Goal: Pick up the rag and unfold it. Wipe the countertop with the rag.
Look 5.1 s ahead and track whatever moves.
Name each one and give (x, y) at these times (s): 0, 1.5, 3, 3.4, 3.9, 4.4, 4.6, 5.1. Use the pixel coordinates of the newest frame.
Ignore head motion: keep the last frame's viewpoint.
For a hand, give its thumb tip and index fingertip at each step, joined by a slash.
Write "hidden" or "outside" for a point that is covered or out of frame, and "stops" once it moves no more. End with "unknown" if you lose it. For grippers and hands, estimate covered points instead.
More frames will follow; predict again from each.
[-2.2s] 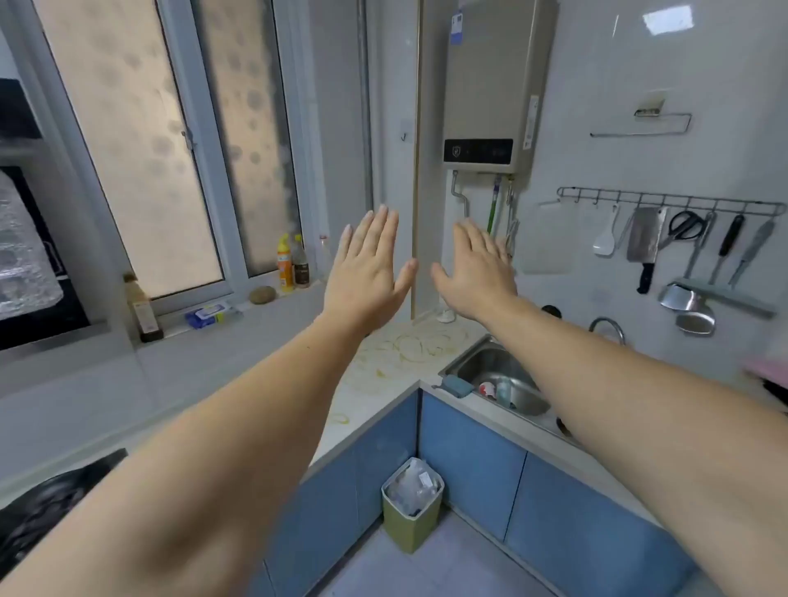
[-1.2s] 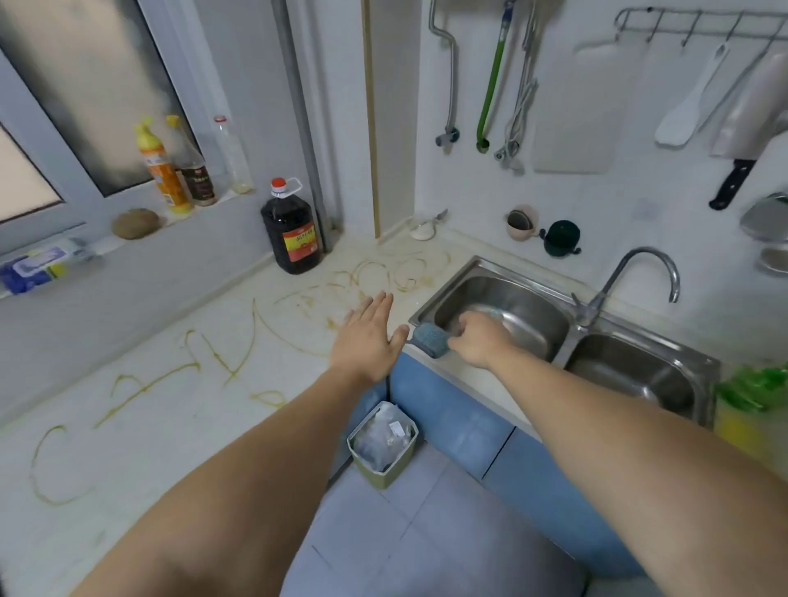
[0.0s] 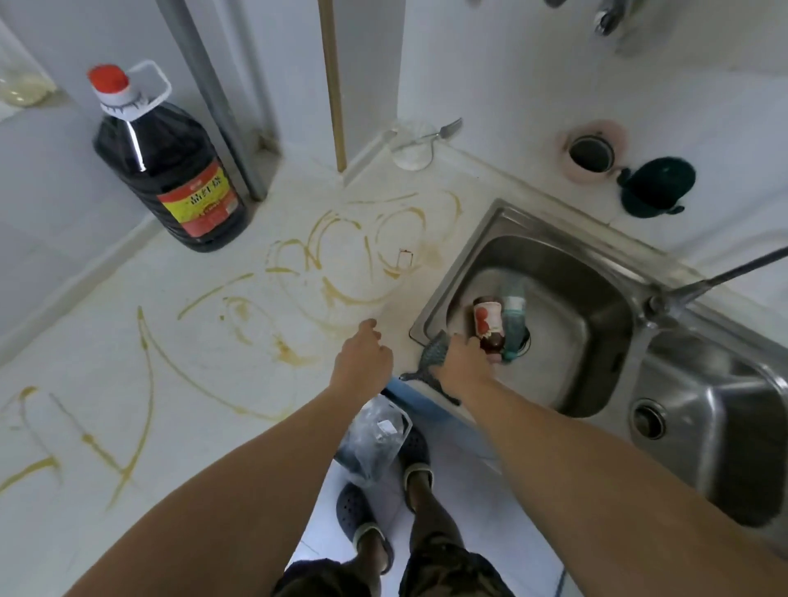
blue rag: (433, 357) (416, 248) (425, 261) (427, 257) (432, 242) (460, 222) (463, 226) (456, 206)
left hand: (380, 347)/(374, 322) (378, 249)/(381, 249) (378, 242)/(397, 244) (382, 244)/(382, 234) (383, 220)/(371, 238) (459, 214)/(459, 204) (448, 216)/(445, 208) (397, 232)/(380, 220)
right hand: (431, 367)/(454, 345) (459, 250)/(451, 242) (473, 246)/(449, 250) (486, 244)/(472, 245) (470, 230)/(466, 236) (465, 204)/(461, 196) (473, 207)/(471, 206) (450, 216)/(459, 196)

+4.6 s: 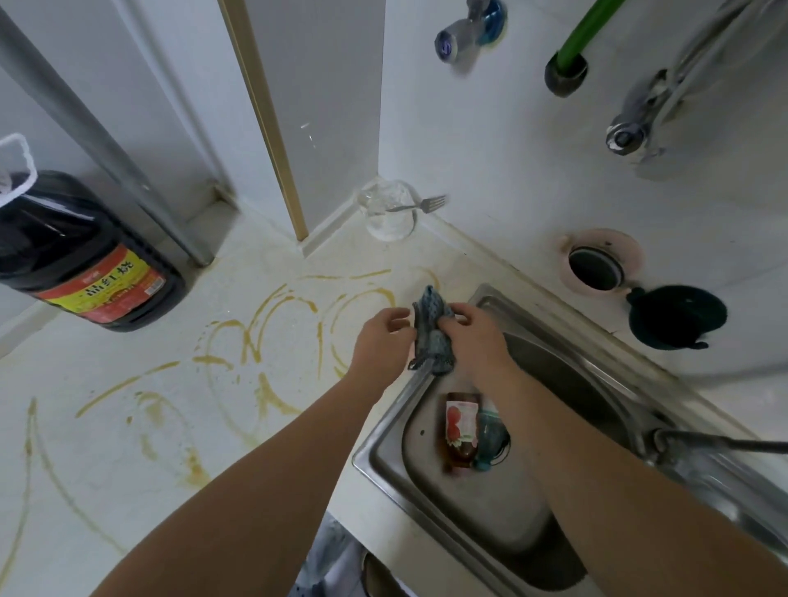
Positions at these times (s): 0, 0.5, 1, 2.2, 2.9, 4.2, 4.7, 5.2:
blue rag: (431, 331) (432, 290) (419, 274) (373, 266) (357, 262) (331, 278) (325, 303) (380, 274)
left hand: (408, 328)/(407, 313) (352, 327)/(336, 305) (388, 293)/(344, 243) (352, 316)/(319, 263) (341, 323)/(317, 261) (305, 326)/(276, 271) (311, 324)/(281, 269) (312, 315)/(282, 273)
right hand: (442, 315)/(442, 309) (423, 305)/(437, 278) (423, 272)/(424, 257) (377, 272)/(375, 255) (367, 261)/(362, 257) (339, 279)/(332, 274) (330, 307)/(322, 299) (386, 276)/(383, 270)

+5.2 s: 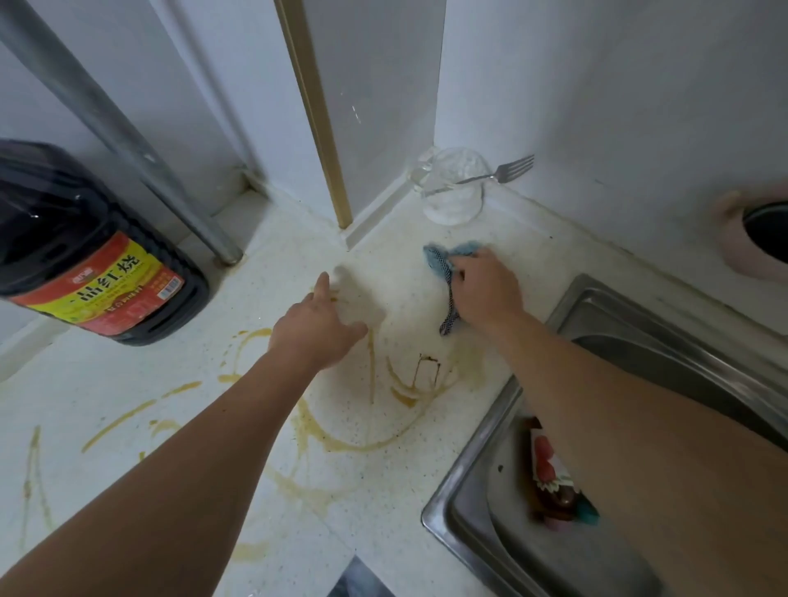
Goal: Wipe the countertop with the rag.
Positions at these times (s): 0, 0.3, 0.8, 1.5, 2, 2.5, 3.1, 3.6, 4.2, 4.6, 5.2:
blue rag: (445, 265) (468, 272) (460, 305) (514, 285) (465, 325) (471, 321) (492, 325) (432, 351) (400, 334) (408, 303) (368, 308)
left hand: (361, 320)/(322, 268) (385, 321)/(336, 273) (447, 333)/(398, 273) (453, 327)/(405, 265) (429, 342)/(388, 274) (409, 370)/(353, 309) (428, 379)/(367, 320) (408, 375)/(363, 332) (397, 365)/(357, 329) (376, 361)/(345, 323) (352, 363)/(326, 325)
right hand: (453, 266)/(448, 260) (476, 276)/(472, 263) (472, 311)/(461, 295) (522, 293)/(514, 280) (474, 332)/(467, 314) (479, 330)/(477, 317) (493, 333)/(492, 320) (445, 361)/(441, 342) (411, 346)/(403, 330) (420, 308)/(418, 299) (378, 315)/(370, 302)

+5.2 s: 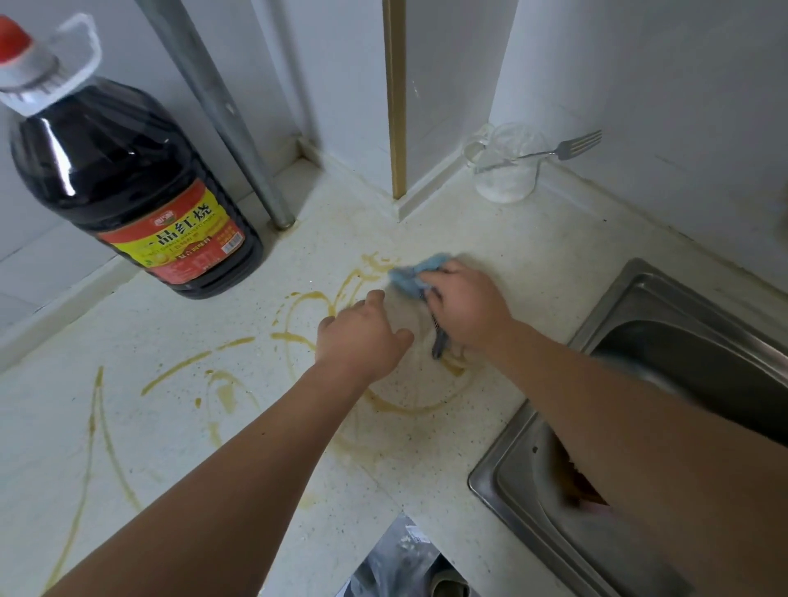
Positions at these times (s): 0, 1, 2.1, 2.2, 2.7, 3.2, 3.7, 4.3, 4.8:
blue rag: (417, 278) (380, 238) (313, 291) (338, 268) (352, 304) (438, 294) (427, 337) (451, 357) (504, 338)
left hand: (403, 327)/(377, 291) (357, 307)/(281, 242) (294, 313)/(263, 252) (314, 321)/(270, 258) (334, 331)/(304, 255) (344, 337)/(330, 265) (428, 364)/(376, 272) (435, 382)/(395, 288) (443, 377)/(405, 298)
right hand: (428, 285)/(419, 273) (388, 245)/(386, 231) (318, 315)/(310, 310) (355, 275)/(349, 271) (362, 322)/(348, 312) (454, 307)/(448, 291) (439, 364)/(431, 341) (463, 379)/(456, 357) (513, 351)/(514, 328)

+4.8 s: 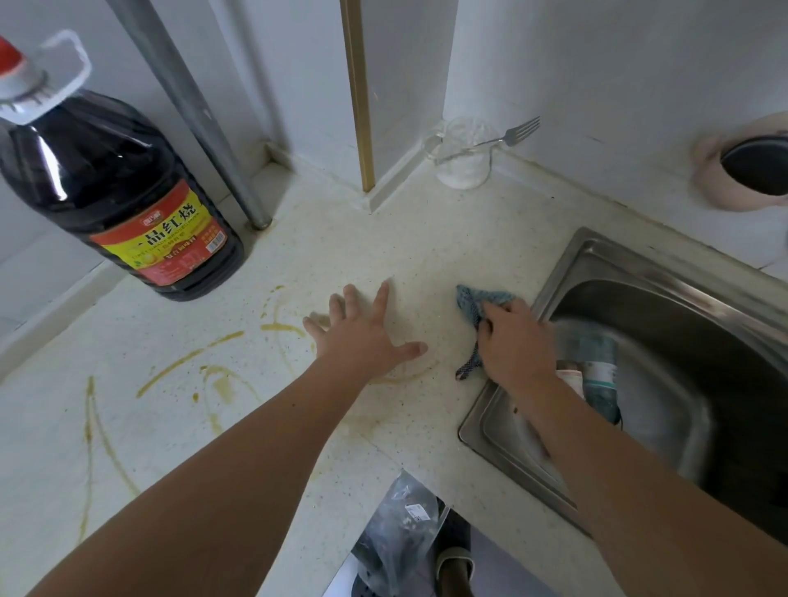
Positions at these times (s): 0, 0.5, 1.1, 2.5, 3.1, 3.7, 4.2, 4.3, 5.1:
blue rag: (478, 306) (434, 327) (392, 341) (317, 275) (281, 269) (296, 294) (289, 300) (274, 307) (318, 263)
left hand: (428, 344)/(385, 279) (412, 349)/(363, 291) (375, 375)/(324, 318) (278, 393)/(231, 354) (257, 396)/(214, 365) (271, 396)/(225, 361) (287, 367)/(239, 333) (287, 356)/(238, 323) (301, 338)/(252, 308)
right hand: (487, 316)/(485, 297) (449, 343)/(441, 322) (413, 356)/(400, 334) (331, 285)/(327, 268) (297, 280)/(289, 264) (315, 307)/(309, 291) (303, 312)/(293, 294) (291, 315)/(279, 303) (331, 278)/(326, 259)

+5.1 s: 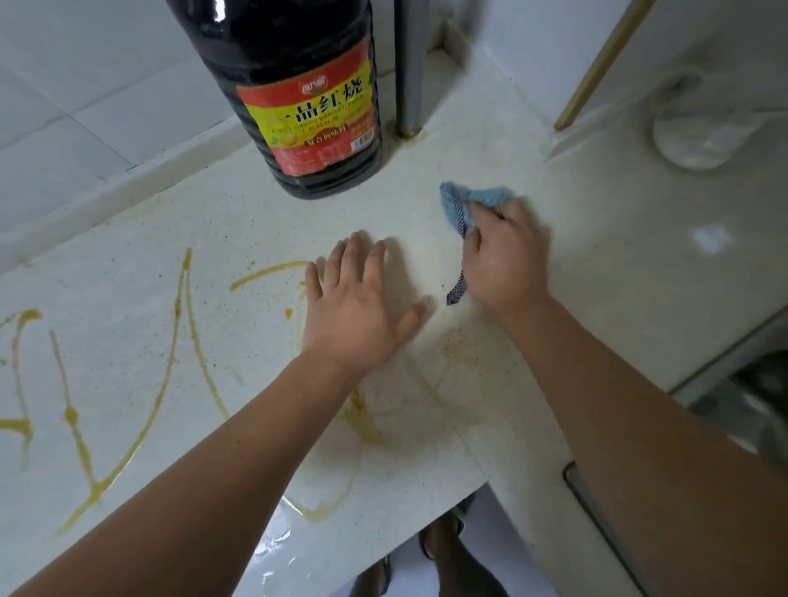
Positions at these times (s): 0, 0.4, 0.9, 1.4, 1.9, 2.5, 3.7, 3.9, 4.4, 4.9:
blue rag: (465, 206) (421, 300) (546, 329) (522, 383) (477, 367) (368, 380) (236, 301) (245, 249) (212, 214) (132, 280)
left hand: (428, 297)/(376, 237) (418, 352)/(373, 275) (436, 396)/(392, 309) (460, 416)/(433, 330) (360, 424)/(319, 352) (287, 424)/(246, 349) (234, 343)/(175, 293) (231, 347)/(163, 292) (177, 338)/(109, 286) (143, 347)/(84, 300)
right hand: (476, 231)/(475, 203) (431, 336)/(423, 309) (555, 352)/(554, 327) (535, 414)/(528, 380) (491, 408)/(489, 378) (392, 416)/(384, 383) (254, 329)/(235, 308) (264, 276)/(257, 251) (235, 230)/(232, 214) (155, 298)/(138, 282)

